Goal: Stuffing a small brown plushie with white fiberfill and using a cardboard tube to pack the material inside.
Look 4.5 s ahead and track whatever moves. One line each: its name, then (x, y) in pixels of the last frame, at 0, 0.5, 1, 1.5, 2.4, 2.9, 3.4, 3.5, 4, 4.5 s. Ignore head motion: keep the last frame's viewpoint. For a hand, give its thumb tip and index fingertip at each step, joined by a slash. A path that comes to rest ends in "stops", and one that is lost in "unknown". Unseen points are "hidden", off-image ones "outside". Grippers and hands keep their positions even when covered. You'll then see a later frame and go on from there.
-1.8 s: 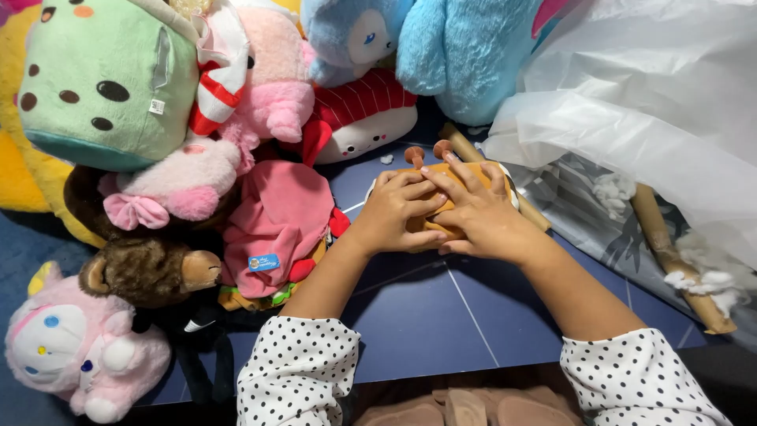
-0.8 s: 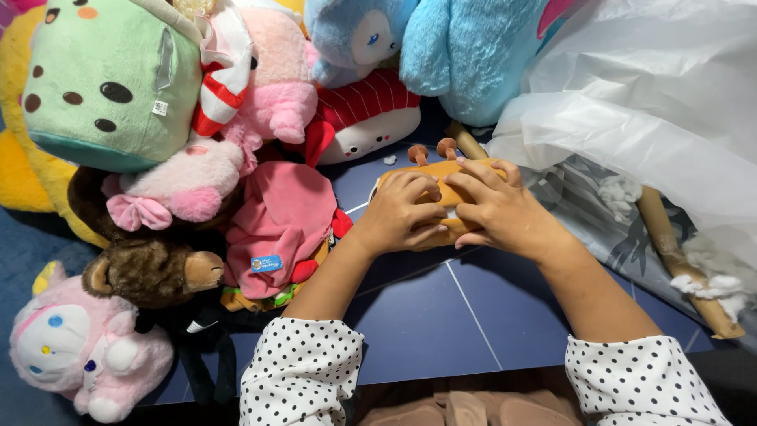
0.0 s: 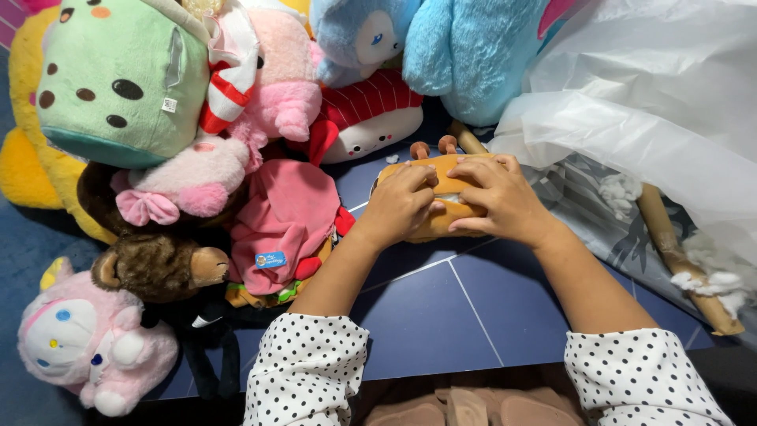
left hand: (445, 203)/(429, 199) (443, 219)/(438, 200) (441, 222)/(424, 207) (443, 227)/(425, 208) (460, 233)/(451, 213) (456, 231)/(442, 213) (449, 211)/(435, 206) (446, 209)/(427, 206) (435, 216)/(427, 201) (431, 217)/(428, 188)
right hand: (448, 227)/(465, 203) (444, 228)/(462, 204) (450, 230)/(462, 204) (442, 229)/(452, 201) (478, 209)/(475, 170) (457, 215)/(464, 161) (458, 218)/(456, 196) (463, 235)/(463, 204) (454, 215)/(468, 204) (460, 208)/(452, 188)

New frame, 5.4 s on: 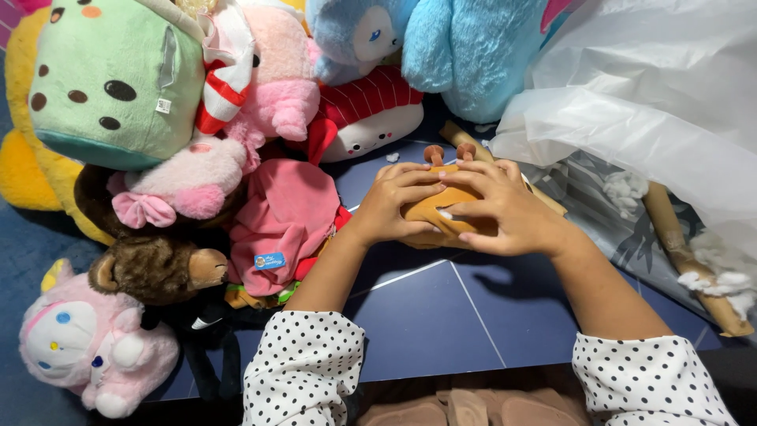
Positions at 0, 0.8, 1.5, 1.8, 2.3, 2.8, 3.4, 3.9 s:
small brown plushie: (447, 204) (469, 211) (472, 204) stops
large clump of white fiberfill: hidden hidden hidden hidden (666, 228) (594, 207) (591, 213) (582, 210)
left hand: (437, 230)/(442, 190) (459, 240)/(461, 210) (442, 221)/(452, 190) stops
right hand: (458, 239)/(450, 217) (463, 205)/(456, 187) (583, 212)/(568, 187) (686, 269)/(705, 212) (713, 212)/(692, 188) (608, 240)/(623, 225) (619, 218)/(608, 195) (572, 216)/(568, 187)

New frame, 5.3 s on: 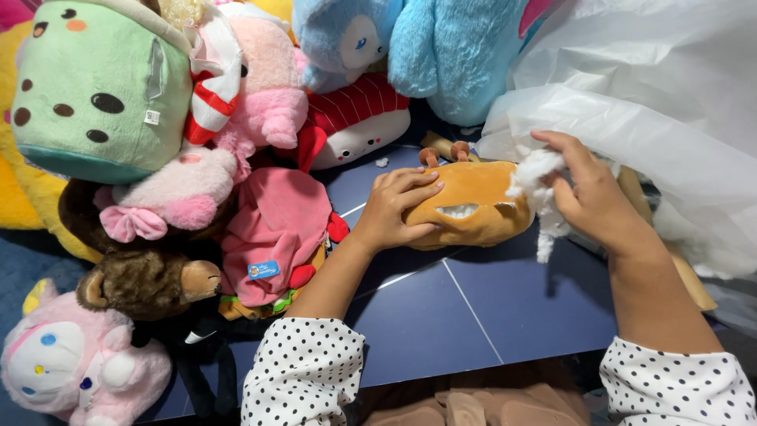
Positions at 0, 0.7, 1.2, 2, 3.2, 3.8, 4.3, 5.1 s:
small brown plushie: (461, 205) (444, 196) (442, 197) (439, 197) (441, 201) stops
large clump of white fiberfill: (539, 189) (435, 199) (454, 208) (453, 216) (456, 231) (449, 237) stops
left hand: (440, 225)/(443, 189) (426, 215)/(419, 181) (432, 225)/(426, 172) (433, 227)/(429, 177) (436, 228)/(440, 185) (441, 229)/(442, 193) (441, 223)/(439, 200) (437, 220)/(441, 196)
right hand: (563, 183)/(536, 137) (424, 202)/(413, 169) (448, 207)/(449, 205) (462, 208)/(448, 186) (449, 206)/(454, 185) (457, 179)/(442, 165) (452, 182)/(444, 169) (444, 211)/(435, 172)

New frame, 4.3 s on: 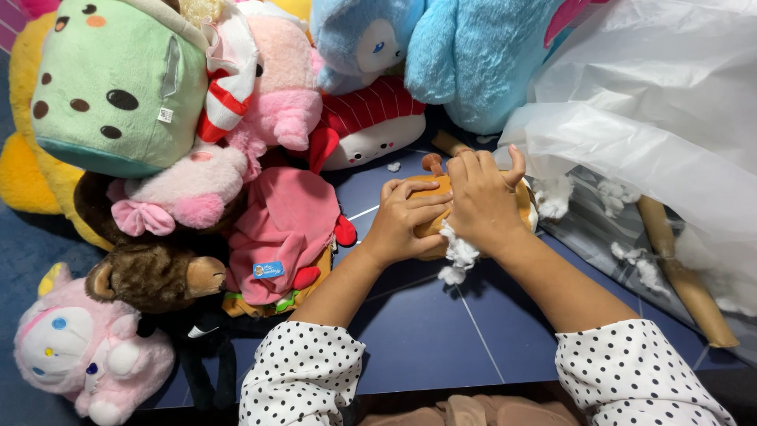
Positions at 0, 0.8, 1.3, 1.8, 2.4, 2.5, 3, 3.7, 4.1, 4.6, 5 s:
large clump of white fiberfill: (458, 253) (459, 252) (449, 254) (449, 258) (448, 273) stops
left hand: (451, 234)/(450, 211) (447, 230)/(452, 207) (444, 223)/(449, 203) (443, 224)/(450, 203) (452, 228)/(453, 201) (451, 223)/(452, 198) (445, 221)/(445, 196) (451, 224)/(451, 199) (448, 217)/(449, 188) (450, 218)/(447, 200) (452, 221)/(448, 203)
right hand: (465, 193)/(457, 180) (455, 221)/(448, 181) (462, 228)/(448, 182) (467, 220)/(446, 181) (470, 214)/(449, 175) (471, 208)/(451, 174) (456, 221)/(453, 222) (480, 211)/(480, 177) (478, 203)/(479, 168) (477, 200)/(469, 167) (467, 213)/(463, 167)

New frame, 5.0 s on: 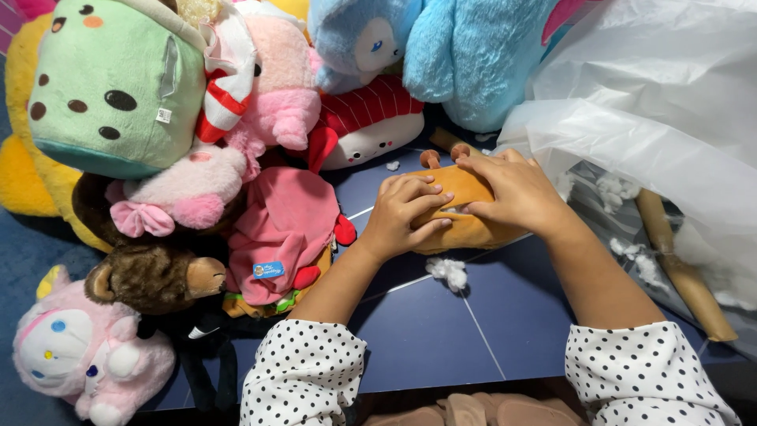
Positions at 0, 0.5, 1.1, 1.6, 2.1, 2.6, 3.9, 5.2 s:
large clump of white fiberfill: (447, 272) (447, 272) (432, 283) (438, 202) (449, 201) (456, 203) (461, 210) hidden
left hand: (451, 220)/(446, 202) (426, 196)/(423, 188) (423, 200)/(419, 180) (430, 207)/(427, 181) (439, 216)/(438, 191) (440, 211)/(438, 200) (442, 210)/(436, 209) (438, 217)/(432, 219)
right hand: (465, 211)/(461, 166) (452, 202)/(445, 166) (444, 284)/(437, 285) (442, 216)/(440, 206) (438, 198)/(451, 186) (450, 216)/(451, 200) (468, 205)/(466, 165) (453, 186)/(459, 185)

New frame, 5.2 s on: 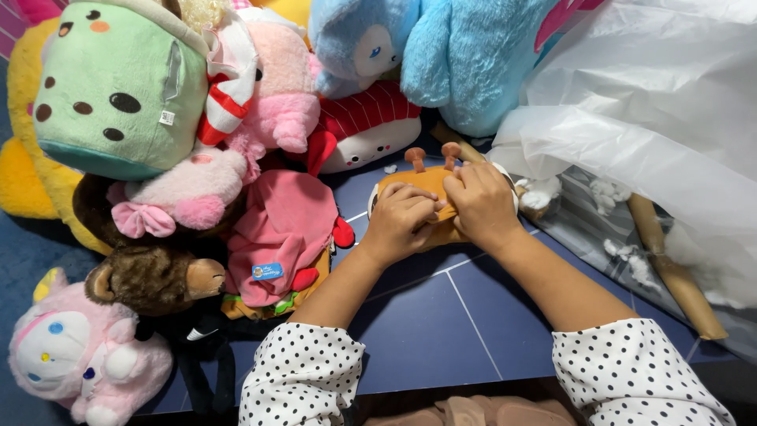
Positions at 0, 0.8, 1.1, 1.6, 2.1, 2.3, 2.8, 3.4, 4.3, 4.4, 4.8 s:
small wad of white fiberfill: (539, 194) (539, 194) (539, 194) (539, 194) (539, 194) (539, 194) (532, 195) (525, 196) (436, 198) (430, 202) (440, 204)
left hand: (435, 220)/(430, 221) (440, 214)/(429, 214) (447, 221)/(432, 220) (434, 210)/(429, 196) (436, 216)/(434, 194) (440, 224)/(434, 189) (436, 207)/(432, 201) (438, 206)/(442, 202) (432, 206)/(435, 187) (430, 206)/(435, 186) (438, 214)/(434, 172)
right hand: (450, 190)/(456, 189) (453, 197)/(459, 197) (468, 200)/(461, 194) (456, 199)/(452, 171) (448, 206)/(444, 171) (437, 213)/(437, 168) (504, 198)/(494, 178) (535, 202)/(524, 195) (449, 195)/(442, 191) (443, 217)/(437, 198) (446, 206)/(457, 203)

